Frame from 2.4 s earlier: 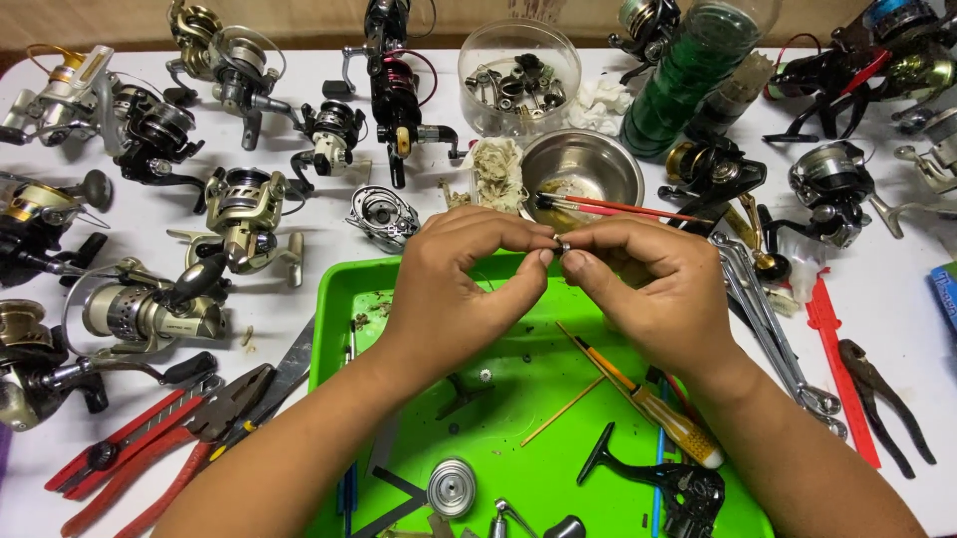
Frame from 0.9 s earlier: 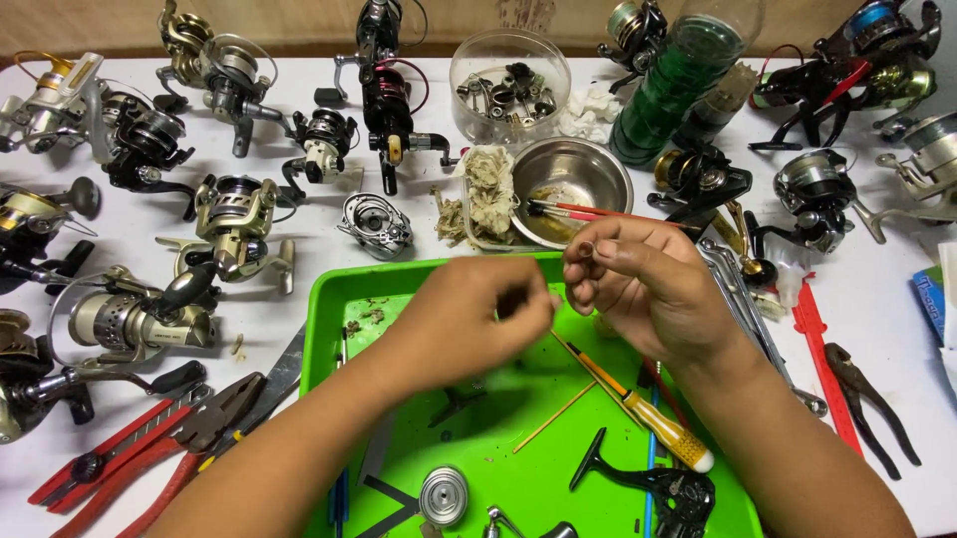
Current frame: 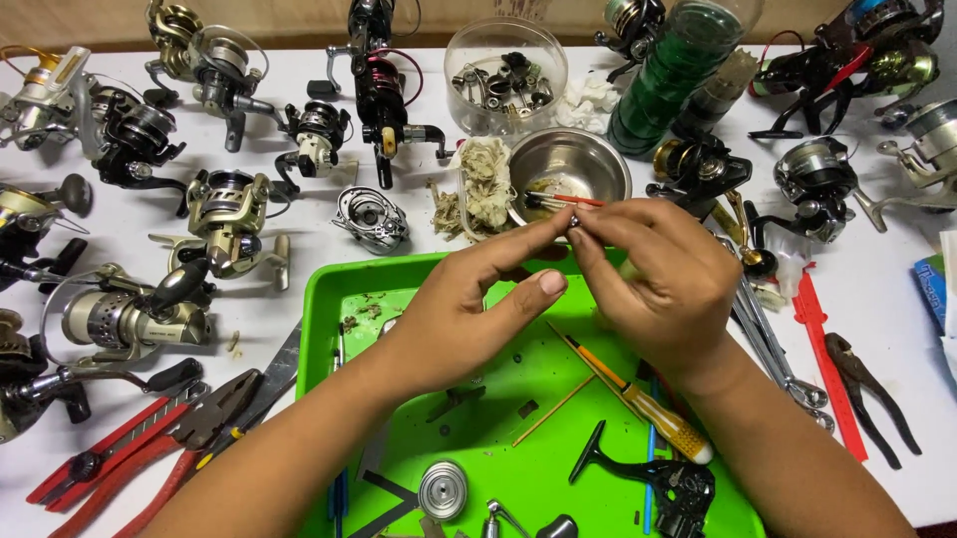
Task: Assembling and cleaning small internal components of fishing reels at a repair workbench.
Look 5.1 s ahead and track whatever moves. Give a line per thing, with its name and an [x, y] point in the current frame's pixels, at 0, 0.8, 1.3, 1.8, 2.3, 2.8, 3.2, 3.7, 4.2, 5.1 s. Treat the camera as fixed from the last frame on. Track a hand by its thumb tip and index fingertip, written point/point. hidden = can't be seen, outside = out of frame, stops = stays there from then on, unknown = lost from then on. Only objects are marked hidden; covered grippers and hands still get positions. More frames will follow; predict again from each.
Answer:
small metal bearing: [574, 221] [575, 221] [553, 247] [549, 244] [531, 213] [511, 206] [511, 207] [510, 212] [512, 220] [514, 224]
thin wooden stick: [597, 371] [597, 371] [597, 371] [597, 371] [597, 371] [597, 371] [597, 371] [564, 353] [541, 345] [750, 198]
left hand: [557, 282]/[572, 215] [564, 294]/[576, 215] [545, 259]/[552, 238] [543, 263]/[545, 246] [517, 228]/[527, 215] [499, 215]/[503, 197] [499, 216]/[503, 196] [501, 221]/[508, 201] [503, 226]/[515, 208] [506, 229]/[519, 217]
right hand: [576, 227]/[584, 219] [575, 228]/[584, 216] [551, 256]/[566, 242] [559, 264]/[556, 247] [537, 305]/[584, 318] [595, 363]/[561, 330] [604, 387]/[641, 395] [577, 361]/[606, 373] [552, 341]/[563, 344] [644, 213]/[674, 199]

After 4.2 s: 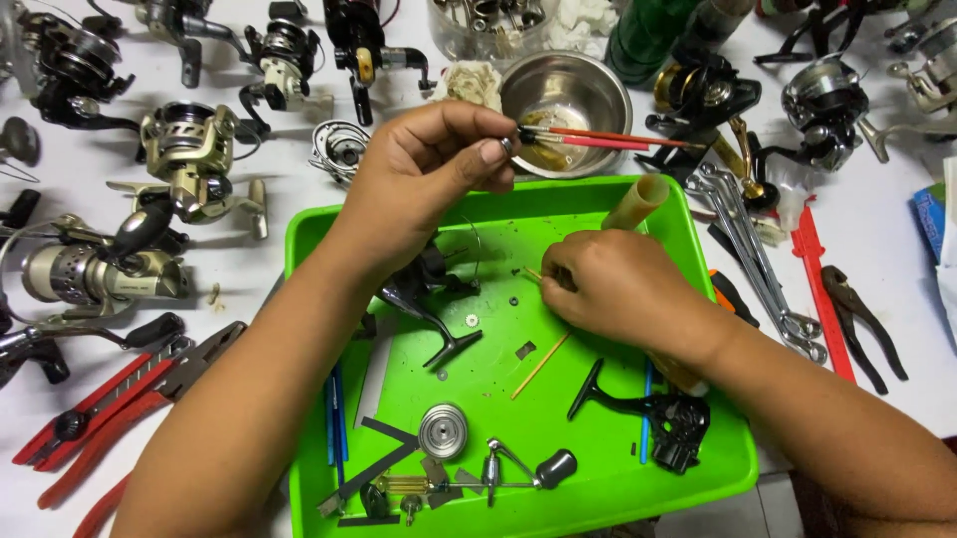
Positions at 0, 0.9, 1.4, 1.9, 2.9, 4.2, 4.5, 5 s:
small metal bearing: [508, 143] [510, 149] [530, 165] [534, 168] [537, 176] [542, 179] stops
thin wooden stick: [541, 279] [814, 54] [758, 141] [733, 165] [728, 175] [731, 176] [738, 182] [736, 186]
left hand: [498, 149]/[511, 131] [502, 155]/[515, 142] [522, 178]/[526, 160] [524, 182]/[529, 164] [529, 188]/[537, 169] [531, 189]/[541, 171] stops
right hand: [549, 280]/[560, 284] [658, 122]/[693, 103] [622, 171]/[688, 160] [594, 187]/[644, 194] [596, 190]/[634, 211] [598, 189]/[644, 218] [600, 193]/[645, 221] [596, 201]/[644, 201]

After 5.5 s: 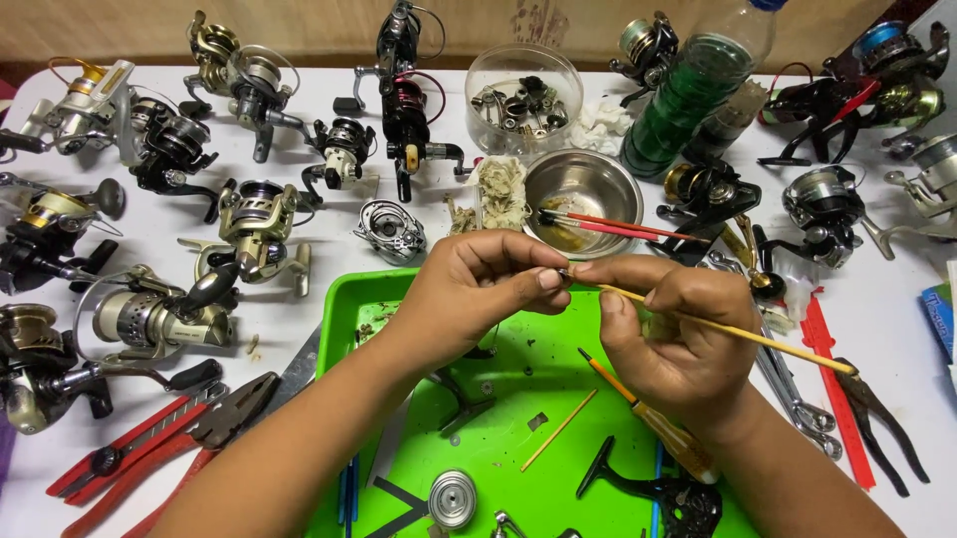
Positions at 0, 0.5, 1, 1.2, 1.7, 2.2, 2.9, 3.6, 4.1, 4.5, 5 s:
small metal bearing: [564, 273] [563, 272] [558, 260] [559, 265] [559, 271] [562, 278] [563, 281] [562, 286] [530, 218] [528, 228] [517, 240]
thin wooden stick: [715, 324] [708, 328] [713, 315] [709, 316] [708, 327] [718, 341] [719, 338] [708, 324] [591, 404] [532, 444] [532, 444]
left hand: [555, 282]/[564, 268] [555, 281]/[563, 268] [548, 269]/[560, 250] [549, 276]/[531, 216] [550, 281]/[518, 214] [555, 291]/[520, 228] [555, 296]/[523, 247] [555, 295]/[542, 241] [509, 222]/[521, 209] [514, 237]/[522, 224] [511, 243]/[502, 190]
right hand: [615, 301]/[653, 310] [608, 305]/[655, 309] [613, 291]/[648, 305] [610, 295]/[648, 304] [606, 302]/[650, 314] [613, 309]/[661, 346] [611, 310]/[661, 348] [603, 310]/[648, 309] [600, 374]/[562, 337] [577, 412]/[560, 366] [523, 252]/[507, 223]

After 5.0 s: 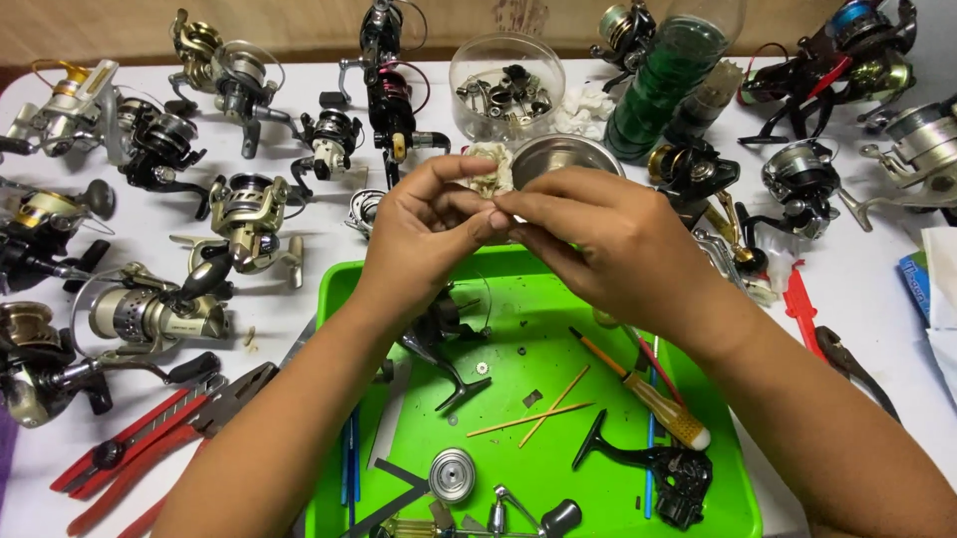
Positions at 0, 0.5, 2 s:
small metal bearing: [507, 217] [517, 220] [564, 301]
left hand: [502, 221]/[491, 171] [514, 227]/[505, 152] [499, 206]/[525, 169]
right hand: [513, 227]/[496, 198] [522, 225]/[519, 223] [567, 297]/[559, 291]

